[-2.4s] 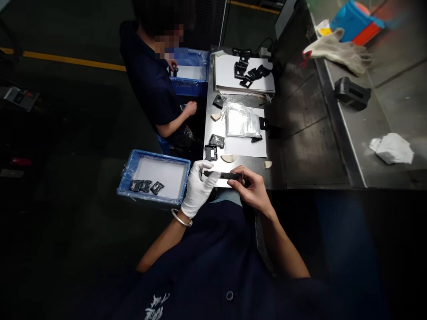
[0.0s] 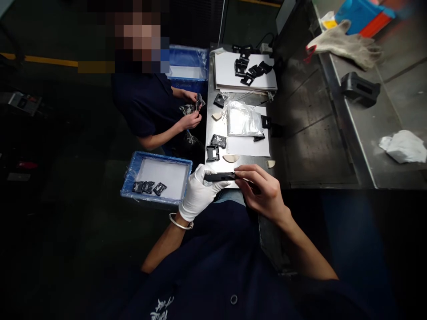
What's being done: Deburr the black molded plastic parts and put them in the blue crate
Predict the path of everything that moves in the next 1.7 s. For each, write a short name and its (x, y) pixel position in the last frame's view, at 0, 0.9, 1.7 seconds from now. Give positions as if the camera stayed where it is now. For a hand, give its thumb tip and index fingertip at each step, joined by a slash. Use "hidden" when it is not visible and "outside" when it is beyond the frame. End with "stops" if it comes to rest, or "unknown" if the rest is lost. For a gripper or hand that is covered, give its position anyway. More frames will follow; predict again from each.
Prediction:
black molded plastic part: (220, 177) hidden (256, 174)
thin metal deburring tool: (250, 181) (242, 180) (270, 180)
left hand: (227, 182)/(214, 178) (226, 176)/(225, 177) (257, 154)/(254, 160)
right hand: (240, 182)/(234, 178) (238, 183)/(234, 179) (258, 177)/(258, 177)

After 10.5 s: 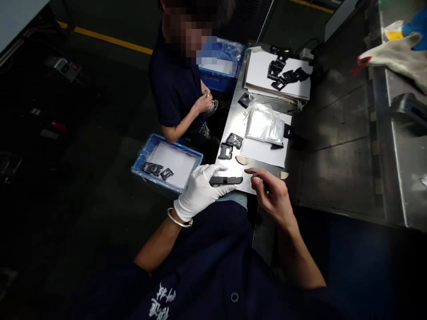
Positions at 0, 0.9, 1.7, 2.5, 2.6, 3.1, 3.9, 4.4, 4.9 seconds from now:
black molded plastic part: (225, 180) (226, 180) (227, 181) (228, 184) (230, 185) (230, 182) (228, 179) (230, 179) (236, 184)
thin metal deburring tool: (262, 180) (268, 182) (262, 178) (263, 183) (262, 177) (262, 188) (252, 184) (255, 188) (257, 189)
left hand: (235, 186)/(225, 169) (236, 184)/(228, 169) (238, 187)/(230, 172) (237, 192)/(231, 170) (236, 191)/(231, 172) (237, 188)/(230, 172) (212, 169)/(222, 168) (211, 171)/(224, 172) (220, 178)/(231, 176)
right hand: (253, 180)/(244, 172) (240, 185)/(237, 168) (249, 180)/(243, 168) (246, 185)/(242, 178) (256, 181)/(250, 173) (256, 188)/(247, 175) (246, 188)/(248, 181) (242, 187)/(244, 173) (241, 187)/(240, 180)

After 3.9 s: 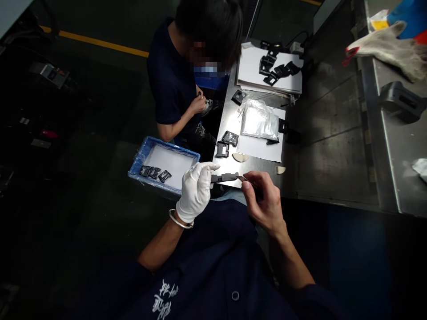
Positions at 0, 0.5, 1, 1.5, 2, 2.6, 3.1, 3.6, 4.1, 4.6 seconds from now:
black molded plastic part: (224, 178) (226, 177) (233, 183) (230, 184) (230, 185) (242, 177) (246, 180) (246, 187) (242, 185) (242, 187)
thin metal deburring tool: (248, 181) (251, 185) (253, 186) (252, 190) (254, 191) (260, 189) (262, 189) (262, 195) (264, 194) (267, 195)
left hand: (207, 169)/(217, 167) (207, 171)/(220, 171) (216, 177)/(227, 175) (232, 179)/(227, 181) (236, 191)/(235, 182) (248, 176)/(243, 184) (253, 173)/(247, 185) (256, 180)/(243, 191) (247, 175)/(239, 190) (224, 163)/(242, 187)
right hand: (243, 186)/(244, 179) (238, 185)/(240, 170) (237, 185)/(236, 178) (238, 188)/(236, 183) (239, 188)/(237, 182) (252, 185)/(249, 180) (253, 184)/(251, 180) (255, 188)/(249, 184) (249, 187)/(246, 184) (250, 187)/(248, 184)

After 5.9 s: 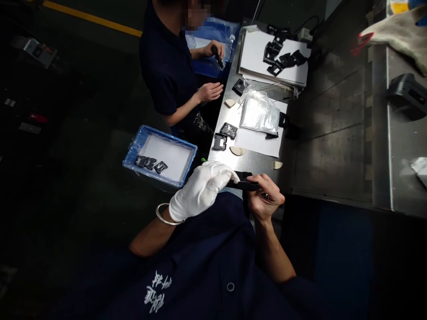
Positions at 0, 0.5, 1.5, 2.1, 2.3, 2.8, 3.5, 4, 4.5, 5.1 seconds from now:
black molded plastic part: (243, 182) (242, 184) (242, 157) (237, 151) (234, 149) (228, 150) (224, 154) (221, 151) (219, 154) (218, 158)
thin metal deburring tool: (264, 195) (267, 195) (264, 167) (260, 162) stops
beige sanding sponge wedge: (278, 164) (278, 164) (278, 164) (278, 162) (275, 164) (272, 137) (229, 162) (227, 172) (221, 166) (253, 129)
left hand: (228, 174)/(240, 186) (242, 180)/(244, 184) (238, 167)/(233, 167) (234, 163)/(228, 165) (233, 161)/(223, 165) (228, 162)/(219, 167) (223, 166)/(219, 170) (218, 157)/(216, 167) (216, 165)/(217, 167) (214, 172)/(208, 174)
right hand: (247, 183)/(245, 179) (247, 184)/(245, 181) (254, 167)/(254, 164) (274, 163)/(278, 161) (271, 165)/(277, 162) (259, 148)/(262, 142) (227, 172)/(222, 160) (222, 184)/(220, 171) (221, 175)/(216, 163) (244, 136)/(244, 139)

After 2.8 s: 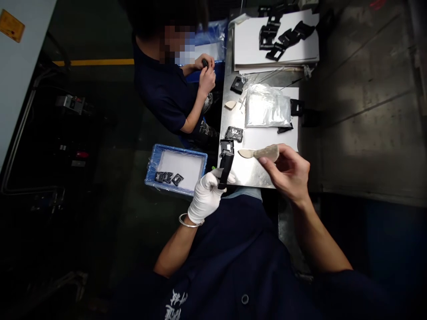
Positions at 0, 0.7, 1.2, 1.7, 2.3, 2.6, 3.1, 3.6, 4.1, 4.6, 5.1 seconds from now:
black molded plastic part: (225, 170) (224, 171) (219, 171) (218, 172) (216, 179) (196, 169) (216, 184) (207, 188) (208, 190) (205, 183) (225, 174)
beige sanding sponge wedge: (268, 153) (215, 200) (216, 208) (209, 203) (241, 152) (221, 175) (212, 185) (214, 187) (201, 206) (271, 157) (234, 174)
left hand: (227, 183)/(219, 189) (224, 185)/(222, 188) (216, 179)/(216, 188) (217, 184)/(220, 186) (215, 195)/(209, 198) (184, 173)/(187, 176) (229, 210)/(211, 163) (222, 194)/(210, 168) (220, 194)/(211, 171) (216, 184)/(217, 179) (237, 177)/(230, 149)
right hand: (261, 161)/(264, 152) (225, 197)/(215, 188) (222, 210)/(215, 201) (220, 200)/(211, 191) (239, 153)/(241, 153) (226, 173)/(220, 171) (216, 182)/(214, 181) (224, 181)/(221, 175) (214, 201)/(207, 193) (268, 153)/(270, 160) (238, 184)/(233, 174)

